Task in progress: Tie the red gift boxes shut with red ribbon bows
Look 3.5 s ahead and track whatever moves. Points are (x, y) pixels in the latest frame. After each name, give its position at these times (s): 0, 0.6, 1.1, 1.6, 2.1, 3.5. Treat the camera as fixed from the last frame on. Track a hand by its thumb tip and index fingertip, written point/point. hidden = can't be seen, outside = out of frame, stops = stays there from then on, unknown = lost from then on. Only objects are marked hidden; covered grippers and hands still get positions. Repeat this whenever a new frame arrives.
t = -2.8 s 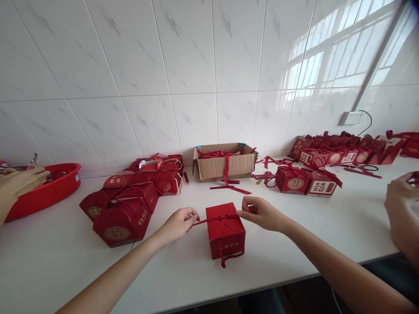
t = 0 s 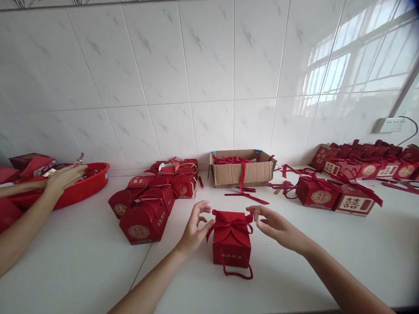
square red gift box with cord handle: (232, 240) (288, 191) (356, 191) (364, 193) (358, 190) (358, 190)
red ribbon: (232, 223) (289, 182) (358, 180) (365, 181) (360, 180) (360, 180)
red gift box with gold lettering: (143, 222) (143, 222) (143, 222) (150, 214) (214, 211) (229, 190)
red gift box with round gold emblem: (318, 193) (318, 193) (407, 195) stops
red gift box with cream label: (355, 200) (355, 200) outside outside outside hidden
left hand: (214, 217)/(213, 208) (219, 221)/(217, 212) (217, 223)/(212, 204) (168, 209)/(150, 196) (210, 217)/(200, 192) (228, 169)/(225, 183)
right hand: (255, 230)/(251, 222) (283, 194)/(292, 183) (340, 192)/(374, 185) (333, 195)/(340, 184) (328, 197)/(329, 184) (259, 163)/(247, 164)

